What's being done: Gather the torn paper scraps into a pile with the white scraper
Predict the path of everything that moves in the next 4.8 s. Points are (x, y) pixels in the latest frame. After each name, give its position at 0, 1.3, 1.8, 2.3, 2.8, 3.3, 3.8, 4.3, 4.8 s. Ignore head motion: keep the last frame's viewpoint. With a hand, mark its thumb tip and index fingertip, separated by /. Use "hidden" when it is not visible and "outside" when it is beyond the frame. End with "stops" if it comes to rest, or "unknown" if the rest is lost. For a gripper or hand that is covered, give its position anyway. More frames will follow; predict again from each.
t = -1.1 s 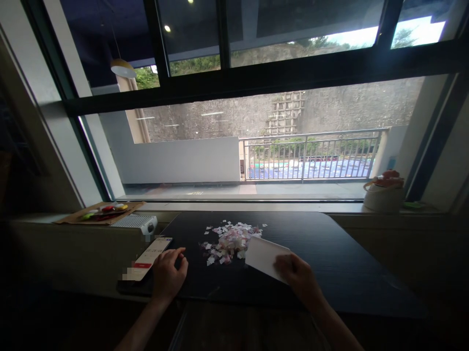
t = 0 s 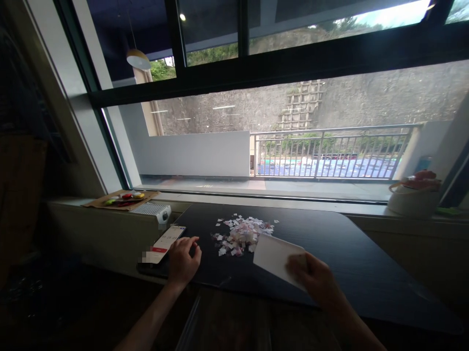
white plastic scraper: (280, 259) (295, 256) (303, 253) (275, 254) (293, 259) (284, 257) (292, 261) (290, 272) (278, 279)
left hand: (196, 246)/(199, 240) (211, 268)/(214, 263) stops
right hand: (290, 261)/(287, 262) (303, 258)/(303, 262) (314, 256)/(316, 263) (287, 256)/(287, 262) (305, 261)/(304, 267) (296, 256)/(295, 263) (303, 265)/(303, 272) (299, 275)/(298, 276) (290, 278)/(286, 277)

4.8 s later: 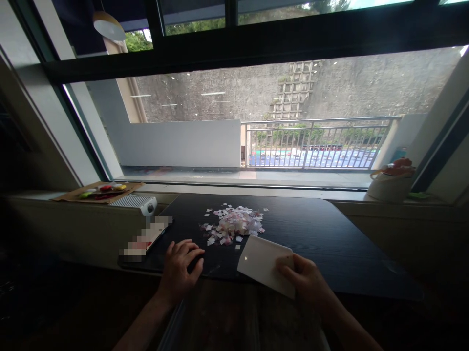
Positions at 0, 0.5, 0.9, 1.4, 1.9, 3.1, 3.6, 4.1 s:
white plastic scraper: (266, 264) (269, 266) (260, 269) (290, 239) (280, 236) (299, 258) (285, 238) (269, 245)
left hand: (199, 258)/(204, 253) (200, 258)/(204, 253) (200, 258)/(204, 253) (199, 259)/(204, 254) (198, 259)/(202, 253) (199, 259)/(202, 253) (195, 255)/(197, 249) (185, 270)/(190, 261)
right hand: (277, 263)/(274, 262) (279, 263)/(276, 261) (271, 264)/(266, 262) (299, 242)/(300, 244) (289, 237)/(289, 239) (310, 259)/(306, 256) (295, 237)/(292, 239) (274, 247)/(275, 249)

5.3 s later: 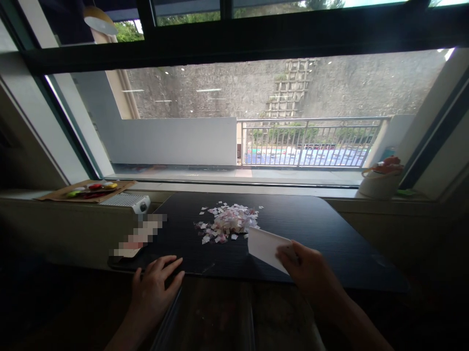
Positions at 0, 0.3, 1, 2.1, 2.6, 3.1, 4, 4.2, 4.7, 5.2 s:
white plastic scraper: (270, 251) (276, 232) (261, 238) (291, 237) (286, 243) (292, 259) (258, 254) (254, 256) (261, 257) (263, 238)
right hand: (280, 253)/(279, 258) (285, 235)/(284, 239) (270, 237)/(270, 241) (302, 239)/(301, 238) (293, 243)/(293, 239) (301, 258)/(298, 255) (266, 252)/(266, 250) (261, 255)/(263, 252) (271, 256)/(272, 254) (270, 236)/(273, 238)

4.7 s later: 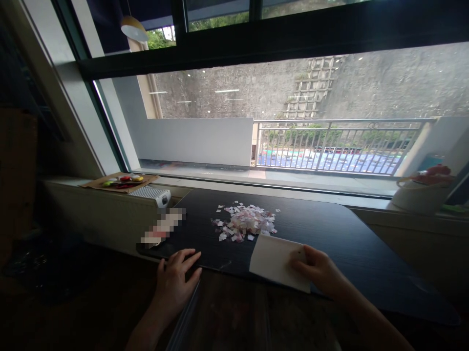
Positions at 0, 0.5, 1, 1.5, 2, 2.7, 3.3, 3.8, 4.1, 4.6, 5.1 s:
white plastic scraper: (279, 261) (281, 243) (291, 249) (301, 250) (307, 242) (307, 241) (308, 242) (297, 249) (286, 240) (314, 248) (312, 261)
left hand: (195, 267)/(202, 255) (195, 266)/(202, 254) (194, 267)/(200, 254) (195, 264)/(200, 255) (264, 253)/(266, 251) (261, 242)/(260, 244) (259, 250)/(261, 253) (226, 244)/(228, 245) (205, 262)/(210, 257) (204, 267)/(210, 256) (204, 268)/(210, 257)
right hand: (290, 262)/(290, 261) (289, 242)/(291, 244) (299, 248)/(300, 248) (312, 248)/(311, 246) (318, 243)/(319, 243) (318, 244)/(317, 243) (318, 244)/(317, 243) (311, 252)/(311, 252) (298, 242)/(298, 242) (326, 248)/(325, 247) (322, 264)/(322, 261)

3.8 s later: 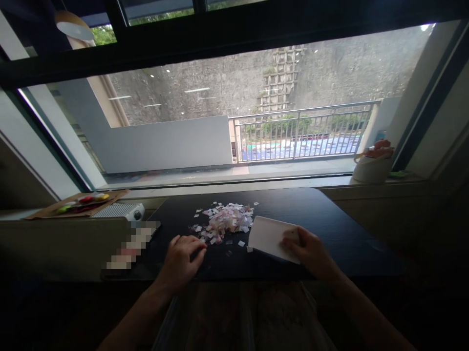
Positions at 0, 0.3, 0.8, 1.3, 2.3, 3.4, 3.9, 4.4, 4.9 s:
white plastic scraper: (273, 239) (261, 233) (289, 234) (287, 248) (288, 256) (250, 246) (245, 256) (249, 234) (241, 232)
left hand: (203, 250)/(207, 250) (184, 274)/(190, 267) (183, 279)/(190, 266) (183, 280)/(191, 267) (183, 280)/(191, 267) (184, 283)/(193, 266) stops
right hand: (285, 239)/(286, 239) (272, 233)/(273, 232) (298, 233)/(298, 232) (296, 248)/(296, 245) (296, 254)/(294, 251) (258, 245)/(260, 242) (252, 253)/(251, 250) (254, 236)/(258, 237) (250, 233)/(254, 235)

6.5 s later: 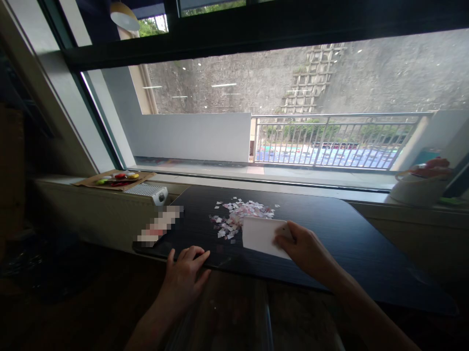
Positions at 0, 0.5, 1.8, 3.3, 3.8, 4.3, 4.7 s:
white plastic scraper: (266, 237) (286, 236) (307, 240) (305, 263) (284, 237) (281, 243) (286, 246)
right hand: (279, 236)/(281, 240) (299, 235)/(302, 239) (318, 240)/(322, 243) (316, 263)/(312, 260) (294, 239)/(297, 241) (292, 243)/(293, 247) (296, 245)/(299, 250)

